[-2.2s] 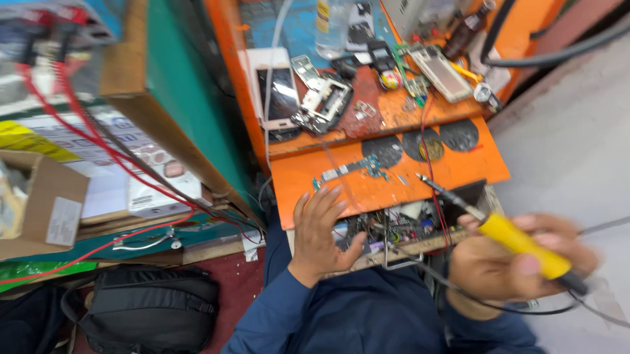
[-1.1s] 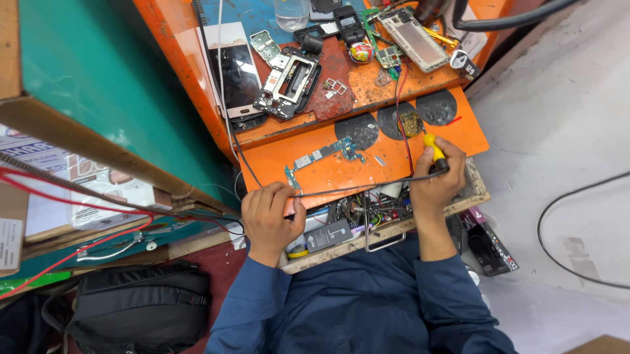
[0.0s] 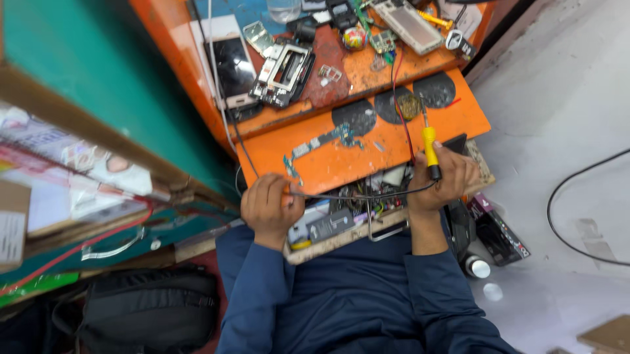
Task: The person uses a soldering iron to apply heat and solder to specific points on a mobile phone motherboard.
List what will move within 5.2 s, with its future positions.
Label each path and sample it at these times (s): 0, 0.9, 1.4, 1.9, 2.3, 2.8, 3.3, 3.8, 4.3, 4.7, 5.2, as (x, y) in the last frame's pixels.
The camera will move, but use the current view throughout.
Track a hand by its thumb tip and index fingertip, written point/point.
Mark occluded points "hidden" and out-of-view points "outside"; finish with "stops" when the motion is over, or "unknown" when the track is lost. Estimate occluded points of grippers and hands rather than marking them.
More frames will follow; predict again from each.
yellow-handled soldering iron: (429, 140) (391, 177) (443, 126) (406, 138) (392, 144) (364, 172) (357, 167) (352, 166) stops
left hand: (290, 182)/(285, 180) (301, 197)/(286, 198) (319, 195)/(290, 180) (318, 202)/(299, 185) (312, 200)/(291, 195) (305, 181)/(285, 147) (310, 178)/(289, 148) stops
right hand: (417, 153)/(433, 146) (381, 192)/(388, 183) (441, 144)/(453, 125) (419, 148)/(409, 131) (410, 148)/(396, 143) (364, 172)/(372, 159) (359, 163)/(365, 161) (351, 165)/(357, 159) (351, 166)/(357, 157) (346, 174)/(349, 164) (349, 175)/(352, 163)

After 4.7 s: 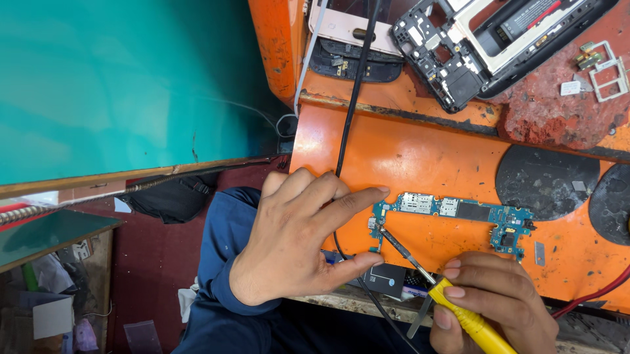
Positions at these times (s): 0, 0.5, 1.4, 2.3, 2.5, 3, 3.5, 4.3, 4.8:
right hand: (439, 291)/(460, 288) (440, 289)/(465, 283) (454, 297)/(471, 280) (444, 294)/(463, 286) (446, 298)/(468, 289) (444, 296)/(465, 284) (448, 296)/(469, 283) stops

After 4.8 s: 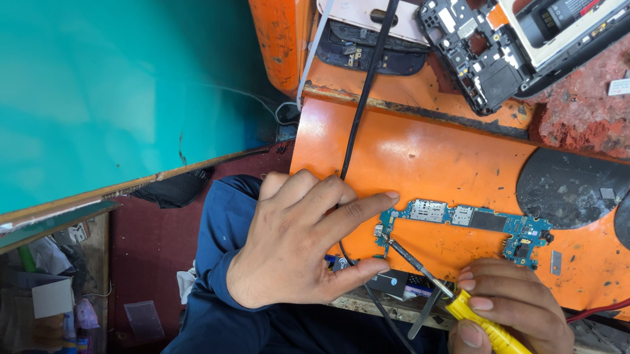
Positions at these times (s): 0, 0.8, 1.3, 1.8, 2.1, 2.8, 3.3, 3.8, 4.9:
yellow-handled soldering iron: (464, 308) (505, 305) (483, 299) (477, 295) (475, 296) (473, 297) (473, 300) stops
right hand: (463, 313)/(485, 299) (514, 324)/(536, 294) (510, 322)/(500, 284) (507, 322)/(497, 286) (501, 310)/(494, 285) (494, 309)/(489, 285) (492, 305)/(489, 288) (475, 302)/(482, 291) (492, 309)/(490, 298)

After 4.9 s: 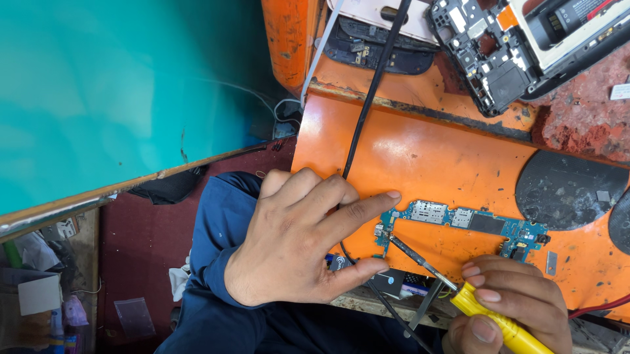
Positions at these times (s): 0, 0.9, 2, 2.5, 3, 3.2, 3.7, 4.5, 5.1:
right hand: (493, 309)/(490, 298) (492, 309)/(493, 295) (493, 319)/(493, 298) (478, 306)/(493, 293) (481, 308)/(489, 297) (491, 315)/(496, 296) (483, 312)/(486, 295) (488, 315)/(491, 304) (491, 319)/(496, 298)

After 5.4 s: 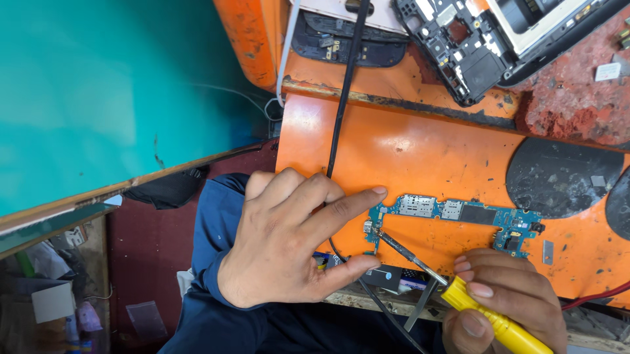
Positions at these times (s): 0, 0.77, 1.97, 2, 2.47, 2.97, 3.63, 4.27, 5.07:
yellow-handled soldering iron: (460, 294) (459, 298) (464, 292) (463, 292) (457, 311) (459, 304) (453, 300) stops
left hand: (377, 268)/(377, 195) (376, 275)/(378, 198) (391, 286)/(395, 197) (391, 286)/(396, 195) (376, 290)/(379, 208) (378, 277)/(375, 199) stops
right hand: (474, 306)/(482, 286) (468, 308)/(485, 292) (459, 291)/(471, 277) (458, 290)/(469, 276) (455, 314)/(475, 296) (463, 309)/(486, 294) (456, 301)/(476, 290) (454, 303)/(476, 289) (450, 304)/(474, 289)

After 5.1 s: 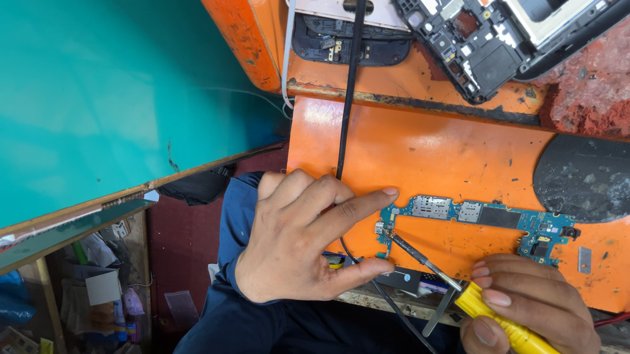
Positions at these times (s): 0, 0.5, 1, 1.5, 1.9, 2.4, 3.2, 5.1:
right hand: (472, 304)/(498, 289) (480, 308)/(505, 291) (475, 302)/(502, 290) (480, 304)/(504, 291) (489, 307)/(512, 291) (483, 307)/(508, 290) (489, 308)/(509, 289) (490, 312)/(510, 293)

